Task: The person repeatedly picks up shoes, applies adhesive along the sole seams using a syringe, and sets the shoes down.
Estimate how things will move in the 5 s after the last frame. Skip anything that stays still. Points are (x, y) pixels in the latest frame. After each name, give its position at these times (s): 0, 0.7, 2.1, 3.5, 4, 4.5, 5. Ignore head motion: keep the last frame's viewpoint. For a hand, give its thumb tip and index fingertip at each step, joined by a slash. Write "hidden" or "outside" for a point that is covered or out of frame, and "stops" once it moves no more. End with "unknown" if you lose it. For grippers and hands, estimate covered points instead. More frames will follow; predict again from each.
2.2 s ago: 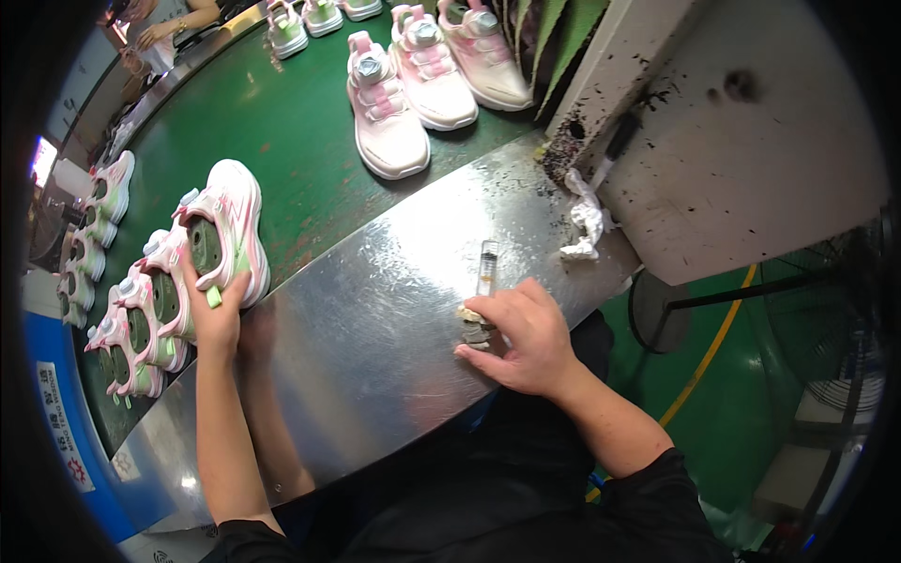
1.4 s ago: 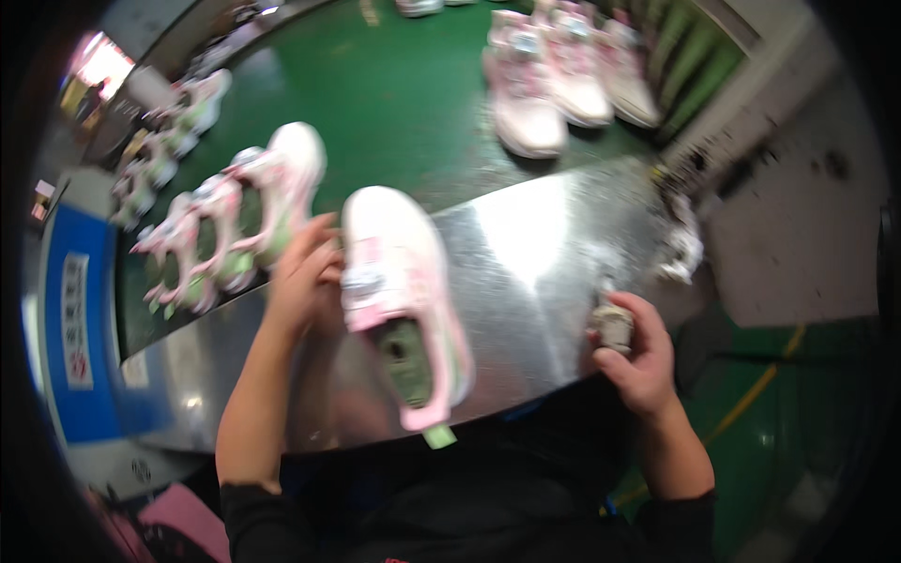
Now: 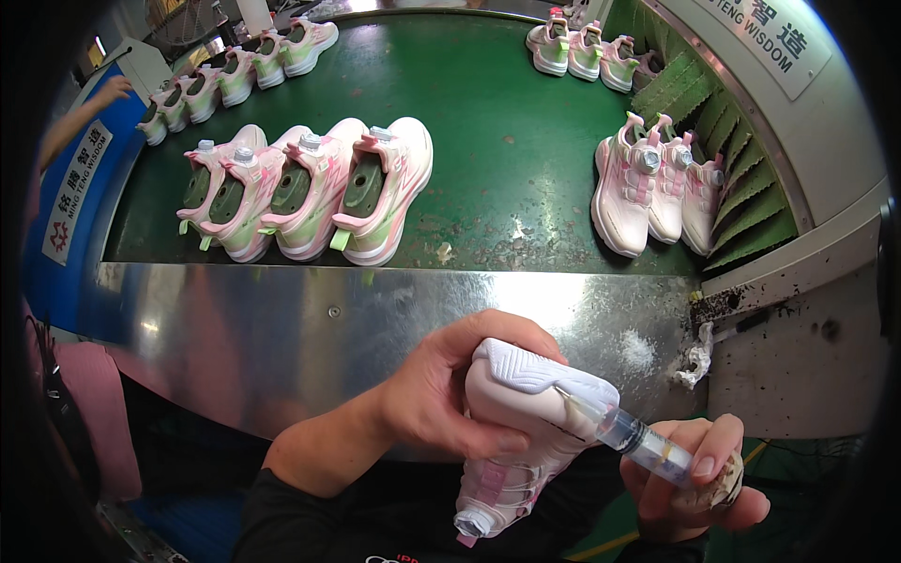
glue syringe: (653, 450) (649, 442) (585, 486) (556, 453) (557, 466) (560, 519) (623, 557)
pink and white sneaker: (528, 434) (508, 415) (431, 370) (391, 382) (423, 416) (443, 429) (483, 430)
left hand: (521, 444)/(554, 355) (498, 424)/(520, 309) (413, 261)/(465, 251) (347, 394)/(347, 352) (380, 480)/(386, 434) (446, 535)/(472, 481) (524, 516)/(559, 467)
right hand: (764, 507)/(701, 472) (746, 505)/(686, 463) (637, 545)/(606, 507) (569, 523)/(560, 478) (560, 535)/(563, 491) outside/(568, 545) outside

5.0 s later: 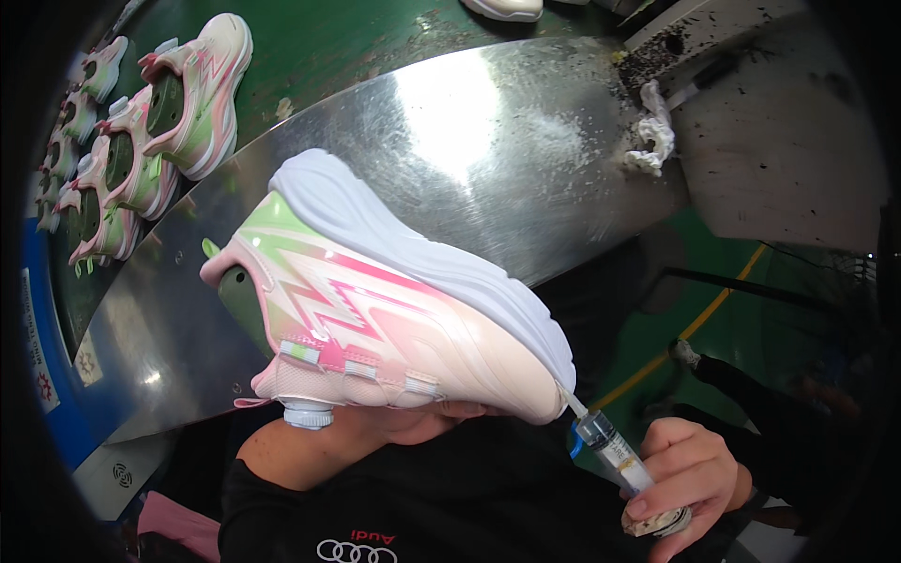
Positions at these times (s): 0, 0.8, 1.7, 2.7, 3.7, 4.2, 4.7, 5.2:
glue syringe: (619, 459) (606, 424) (582, 409) (567, 176) (577, 164) (581, 209) (619, 203) (383, 402)
pink and white sneaker: (394, 303) (428, 264) (412, 239) outside stops
pink and white sneaker: (200, 96) (200, 96) (200, 96) (200, 96) (241, 205) (254, 226) (285, 242) (264, 317)
left hand: (460, 413)/(494, 326) (516, 349)/(539, 274) (517, 323)/(557, 274) (430, 69)/(436, 75) (267, 335)/(175, 252) (210, 124)/(214, 101) (198, 226)/(225, 121) (258, 349)/(214, 175)
right hand: outside/(633, 510) (557, 504)/(580, 479) (548, 461)/(556, 455) (545, 224)/(564, 164) (545, 238)/(568, 184) (553, 261)/(569, 190) (684, 378)/(646, 226) unknown

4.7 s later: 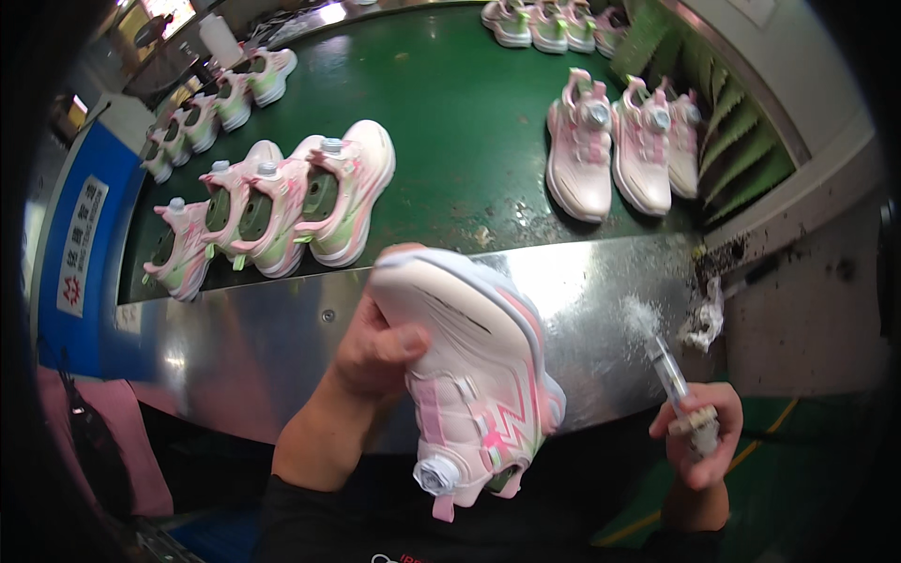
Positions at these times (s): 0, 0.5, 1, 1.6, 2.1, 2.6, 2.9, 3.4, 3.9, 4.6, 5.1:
glue syringe: (674, 386) (612, 454) (591, 451) (589, 434) (601, 405) (581, 416) (578, 434) (581, 468) (575, 461) (542, 441) (541, 461)
pink and white sneaker: (472, 369) (464, 418) (460, 425) (489, 410) (472, 375) (446, 363) (454, 357) (446, 355) (445, 362) (424, 389) (451, 415)
left hand: (420, 340)/(437, 259) (452, 434)/(462, 321) (457, 450)/(468, 332) (413, 403)/(427, 296) (414, 344)/(465, 278) (384, 316)/(426, 261) (363, 303)/(418, 259) (354, 266)/(404, 246) (358, 256)/(398, 249) (330, 406)/(326, 362) (387, 509)/(395, 449)
right hand: (690, 488)/(686, 400) (762, 534)/(678, 486) (741, 530)/(646, 476) (668, 537)/(606, 461) (678, 488)/(614, 426) (643, 498)/(599, 439) (633, 512)/(594, 461) (635, 534)/(600, 495) (608, 532)/(585, 487) (559, 519)/(550, 471) (544, 539)/(545, 493)

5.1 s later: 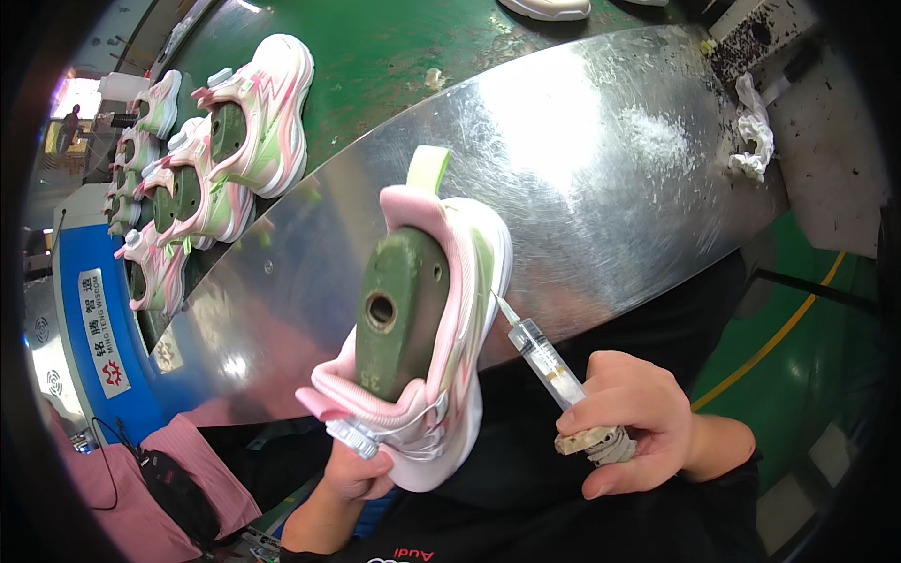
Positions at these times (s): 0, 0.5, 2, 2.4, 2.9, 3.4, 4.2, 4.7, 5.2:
glue syringe: (555, 376) (608, 478) (674, 448) (671, 405) (666, 180) (677, 196) (659, 187) (680, 241) (686, 313)
pink and white sneaker: (420, 331) (439, 348) (513, 270) (458, 311) (429, 153) outside stops
pink and white sneaker: (263, 117) (263, 117) (263, 117) (263, 117) (263, 117) (263, 117) (362, 239) (341, 261) (347, 321)
left hand: (392, 461)/(397, 381) (484, 466)/(517, 387) (619, 373)/(657, 320) (480, 396)/(538, 353) (408, 293)/(422, 226) (303, 190)/(271, 152) (328, 354)/(249, 280) (278, 181)/(300, 120) (318, 304)/(288, 174)
right hand: (573, 492)/(564, 429) outside/(613, 525) (625, 499)/(645, 496) (636, 481)/(661, 460) (631, 250)/(652, 185) (648, 262)/(664, 199) (631, 260)/(645, 190) (660, 305)/(670, 228) unknown

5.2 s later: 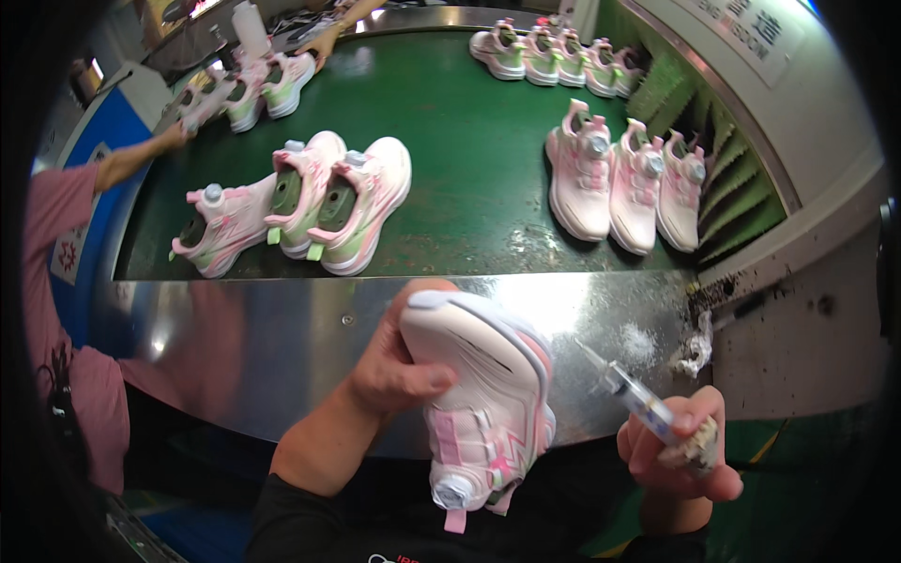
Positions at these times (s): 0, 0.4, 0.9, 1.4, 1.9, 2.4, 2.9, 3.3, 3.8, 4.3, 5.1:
glue syringe: (650, 410) (619, 439) (605, 436) (607, 428) (587, 418) (571, 448) (574, 479) (567, 474) (540, 456) (524, 470) (586, 547)
pink and white sneaker: (483, 397) (481, 420) (487, 427) (475, 407) (463, 377) (451, 368) (441, 377) (419, 380) (393, 393) (407, 426) (452, 438)
left hand: (449, 380)/(456, 289) (469, 439)/(486, 336) (473, 448)/(492, 344) (454, 417)/(467, 305) (427, 346)/(457, 278) (391, 301)/(446, 273) (391, 276)/(438, 266) (379, 274)/(421, 272) (320, 365)/(329, 339) (335, 488)/(343, 445) (473, 534)/(497, 478)
right hand: (733, 488)/(678, 421) (751, 486)/(673, 454) (735, 489)/(652, 455) (711, 487)/(645, 451) (663, 481)/(609, 442) (638, 511)/(595, 474) (630, 529)/(594, 497) (612, 529)/(585, 496) (560, 521)/(551, 481) (534, 537)/(531, 497) outside

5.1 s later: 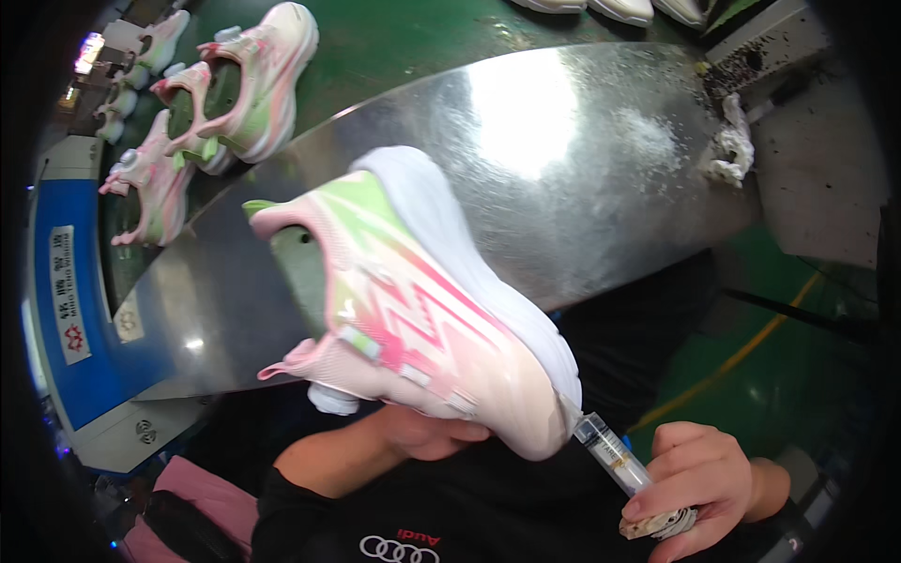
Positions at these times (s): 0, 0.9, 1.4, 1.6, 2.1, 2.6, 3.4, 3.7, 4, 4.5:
glue syringe: (619, 464) (655, 440) (677, 453) (707, 303) (635, 166) (634, 176) (658, 183) (671, 233) (709, 201) (545, 291)
pink and white sneaker: (422, 310) (480, 266) (460, 249) (425, 304) outside stops
pink and white sneaker: (260, 82) (260, 82) (260, 82) (260, 82) (260, 82) (272, 60) (311, 204) (347, 205) (402, 215) (359, 285)
left hand: (479, 437)/(496, 352) (573, 354)/(596, 297) (563, 347)/(592, 303) (476, 441)/(513, 359) (468, 86)/(475, 77) (273, 108)/(218, 77) (215, 188)/(233, 151) (309, 111)/(311, 93) (313, 156)/(329, 73) (339, 301)/(309, 140)
right hand: outside/(636, 509) (598, 516)/(624, 490) (602, 513)/(632, 509) (643, 384)/(688, 331) (605, 239)/(629, 181) (608, 240)/(629, 181) (626, 241)/(648, 181) (653, 281)/(663, 220) (772, 336)/(729, 206) unknown

